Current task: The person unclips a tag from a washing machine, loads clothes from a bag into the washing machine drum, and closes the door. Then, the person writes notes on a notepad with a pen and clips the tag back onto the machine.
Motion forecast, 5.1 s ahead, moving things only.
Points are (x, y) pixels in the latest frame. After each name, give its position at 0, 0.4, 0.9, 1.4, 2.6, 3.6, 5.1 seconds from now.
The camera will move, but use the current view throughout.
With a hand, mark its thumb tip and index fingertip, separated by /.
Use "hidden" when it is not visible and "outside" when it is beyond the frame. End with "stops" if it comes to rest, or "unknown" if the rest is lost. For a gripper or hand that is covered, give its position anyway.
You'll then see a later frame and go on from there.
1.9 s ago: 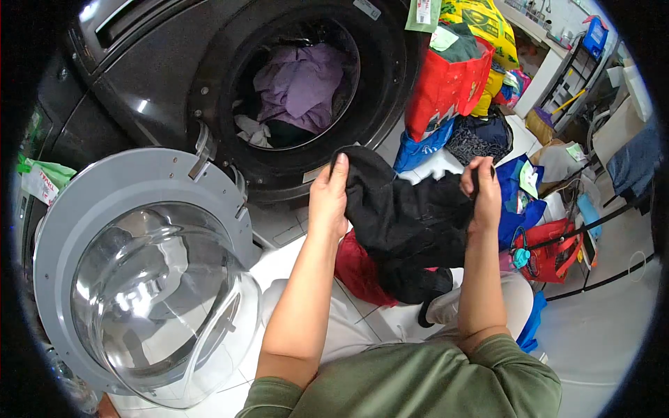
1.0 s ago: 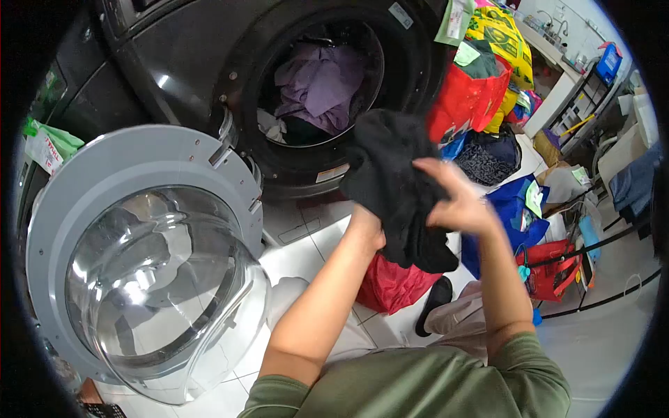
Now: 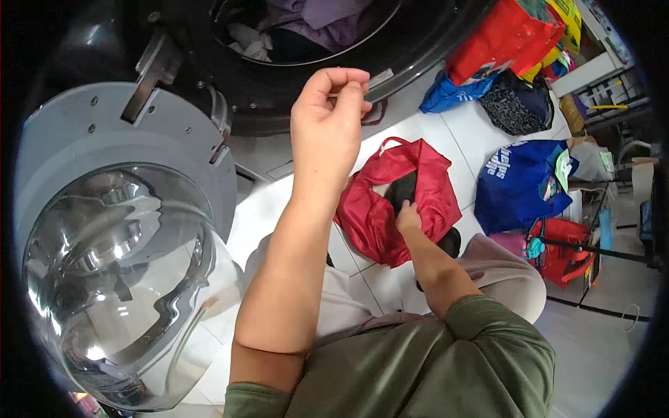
long black trousers: (402, 190) (463, 199) (542, 175) (398, 212) (295, 35) stops
beige garment: (380, 190) (380, 190) (380, 190) hidden (396, 200) (402, 147) outside
left hand: (357, 82)/(365, 76) (428, 135)/(409, 91) (425, 131)/(415, 107) (321, 74)/(327, 64) (326, 88)/(329, 75) (392, 94)/(394, 94) (448, 167)/(428, 107)
right hand: (398, 208)/(405, 204) (497, 160)/(485, 139) unknown

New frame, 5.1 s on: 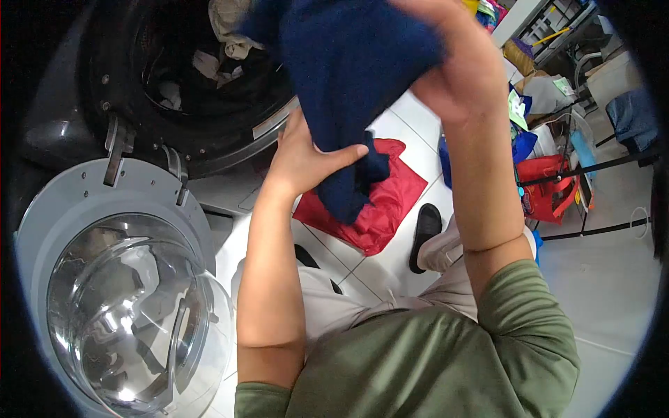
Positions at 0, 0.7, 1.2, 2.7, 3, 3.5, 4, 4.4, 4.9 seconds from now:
navy blue garment: (350, 89) (314, 126) (307, 141) hidden hidden hidden hidden hidden hidden
red fabric laundry bag: (371, 204) (371, 204) (371, 204) (231, 45) (204, 96) (178, 77) (184, 86) stops
left hand: (354, 143)/(324, 101) (251, 109)/(258, 136) (298, 141)/(282, 146) (273, 130)/(270, 118) (240, 133)/(235, 120) (212, 143)/(207, 129) (271, 144)/(265, 133) outside outside
right hand: outside (340, 100)/(319, 53) (313, 170)/(299, 151) (254, 12)/(252, 6) (198, 88)/(198, 80) (142, 76)/(144, 70) (193, 99)/(201, 87) (394, 180)/(380, 161) (509, 220)/(506, 199)

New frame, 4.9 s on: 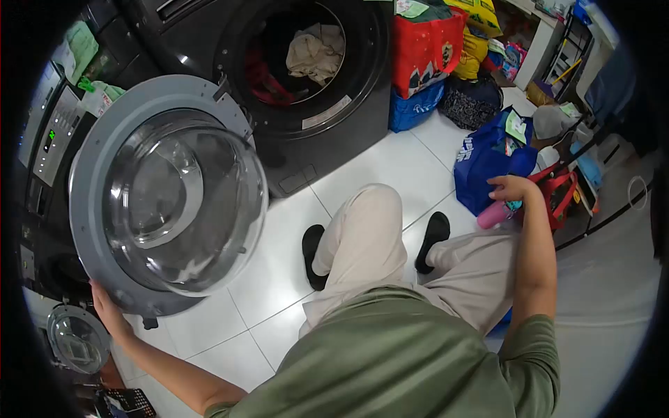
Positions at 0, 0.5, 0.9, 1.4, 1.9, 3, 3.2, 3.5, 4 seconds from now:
round washing machine door: (169, 199) (304, 134) (325, 71) (316, 60) (305, 58) stops
green paper tag with clip: outside outside outside outside outside (452, 139) (458, 195) (436, 213) (453, 211)
left hand: (97, 285)/(96, 274) (407, 216)/(400, 133) (427, 42)/(434, 18) (411, 23)/(410, 4) (387, 15)/outside (452, 96)/(446, 76) (470, 167)/(461, 136) (455, 200)/(460, 184) (465, 218)/(473, 182)
right hand: (492, 194)/(492, 182) (484, 187)/(483, 170) (481, 160)/(479, 156) outside outside (461, 84)/(460, 90) (497, 159)/(495, 160) (463, 283)/(466, 285) (474, 260)/(475, 261)

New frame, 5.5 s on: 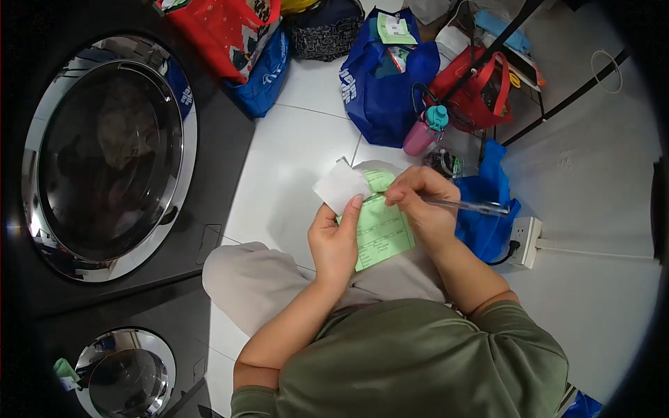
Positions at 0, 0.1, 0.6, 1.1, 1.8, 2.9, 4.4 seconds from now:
ballpoint pen: (450, 204) (435, 195) (423, 201) (427, 199) (426, 204) (432, 206) (434, 201)
right hand: (386, 185)/(394, 196) (377, 187)/(388, 205) (369, 190)/(387, 211) (370, 188)/(388, 212) (372, 195)/(393, 217) (375, 195)/(395, 216) (380, 189)/(400, 211)

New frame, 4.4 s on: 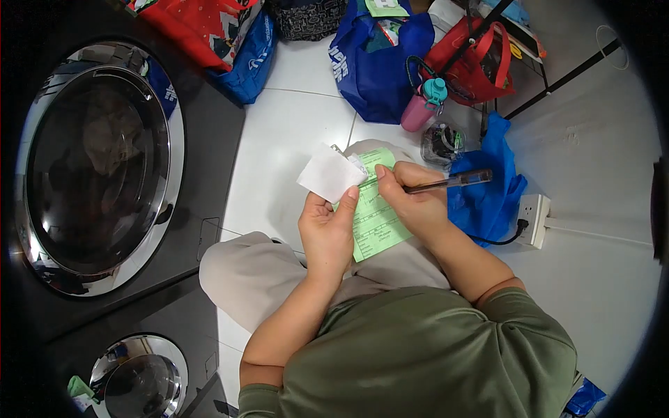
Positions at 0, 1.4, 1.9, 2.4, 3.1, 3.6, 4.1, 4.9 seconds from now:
green paper tag with clip: (372, 206) (247, 110) hidden hidden hidden hidden hidden hidden
ballpoint pen: (439, 184) (240, 42) hidden hidden hidden hidden hidden hidden
left hand: (353, 189)/(346, 175) (245, 205)/(201, 160) (194, 183)/(194, 168) (199, 174)/(200, 161) (203, 174)/(205, 161) (202, 173)/(204, 159) (207, 169)/(209, 155) (211, 164)/(215, 151)
right hand: (377, 172)/(402, 196) (140, 85)/(157, 61) unknown

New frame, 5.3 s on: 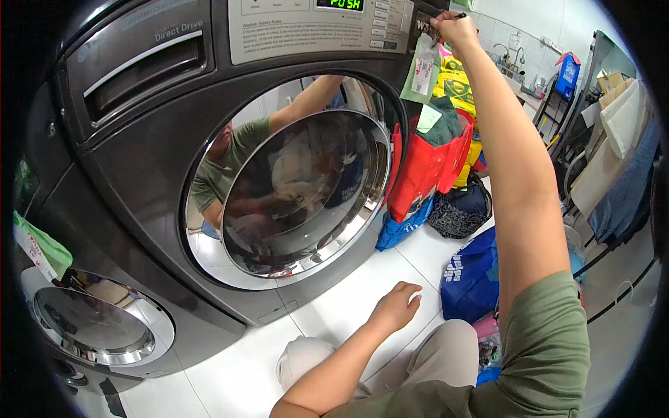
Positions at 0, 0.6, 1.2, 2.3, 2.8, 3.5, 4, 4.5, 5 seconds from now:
ballpoint pen: (455, 17) (510, 330) (462, 374) (529, 344) (517, 345) stops
small spiral notepad: hidden (487, 378) (460, 384) (509, 355) (503, 353) stops
left hand: (419, 298)/(418, 290) (418, 312)/(419, 302) (464, 374)/(475, 364) (489, 358)/(491, 350) stops
right hand: (430, 20)/(435, 25) (502, 314)/(497, 312) (458, 382)/(464, 377) (534, 329)/(515, 333) (496, 336)/(494, 352) stops

